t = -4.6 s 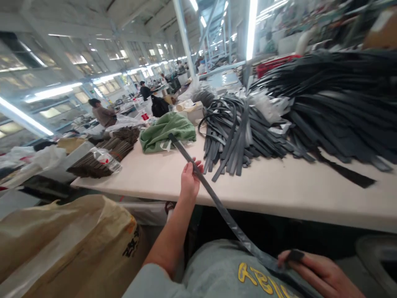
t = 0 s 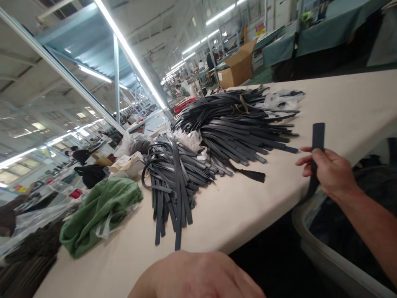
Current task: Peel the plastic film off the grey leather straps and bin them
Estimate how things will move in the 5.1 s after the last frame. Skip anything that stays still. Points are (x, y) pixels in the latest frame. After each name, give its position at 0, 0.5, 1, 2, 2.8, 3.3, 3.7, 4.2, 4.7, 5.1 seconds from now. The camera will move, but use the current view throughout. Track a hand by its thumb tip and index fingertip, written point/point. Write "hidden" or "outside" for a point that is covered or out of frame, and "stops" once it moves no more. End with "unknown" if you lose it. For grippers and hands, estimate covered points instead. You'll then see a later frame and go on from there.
grey leather strap: (316, 166) (287, 157) (289, 157) (244, 211) (267, 237) (272, 273) (262, 287) (183, 284) outside outside
clear plastic film sleeve: hidden (204, 152) (202, 180) (251, 216) (243, 205) (243, 232) (225, 236) (145, 233) outside outside
left hand: (219, 227)/(217, 219) (209, 158)/(207, 158) (206, 185)/(203, 191) (261, 243)/(259, 241) (252, 215)/(252, 220) (262, 257)/(263, 253) (256, 278)/(260, 274) (142, 269)/(157, 262) (115, 290)/(120, 287) outside/(172, 294)
right hand: (309, 149)/(301, 152) (289, 164)/(284, 161) (289, 163)/(283, 163) (249, 218)/(250, 224) (271, 247)/(275, 261) (286, 292)/outside outside outside outside outside

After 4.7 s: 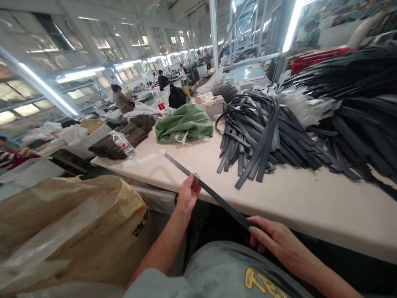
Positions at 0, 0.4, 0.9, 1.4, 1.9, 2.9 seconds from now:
grey leather strap: (214, 195) (229, 212) (231, 214) (231, 211) (236, 210) (303, 287)
clear plastic film sleeve: (176, 163) (198, 185) (207, 195) (215, 196) (220, 195) (320, 277)
left hand: (193, 174)/(195, 175) (225, 205)/(227, 207) (240, 219)/(243, 221) (256, 231)/(258, 233) (259, 226)/(261, 230) (316, 231)/(319, 236)
right hand: (248, 228)/(243, 231) (263, 241)/(269, 257) (273, 253)/(284, 273) (276, 259)/(284, 276) (281, 266)/(268, 248) (390, 246)/(350, 240)

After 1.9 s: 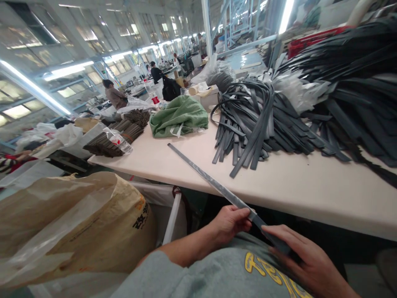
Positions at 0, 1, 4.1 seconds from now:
grey leather strap: (230, 197) (289, 261) hidden
clear plastic film sleeve: (214, 184) (304, 251) hidden
left hand: (251, 210)/(253, 214) (303, 210)/(306, 215) (223, 183)/(225, 180)
right hand: (271, 244)/(260, 229) (369, 218)/(334, 216) (325, 131)/(321, 136)

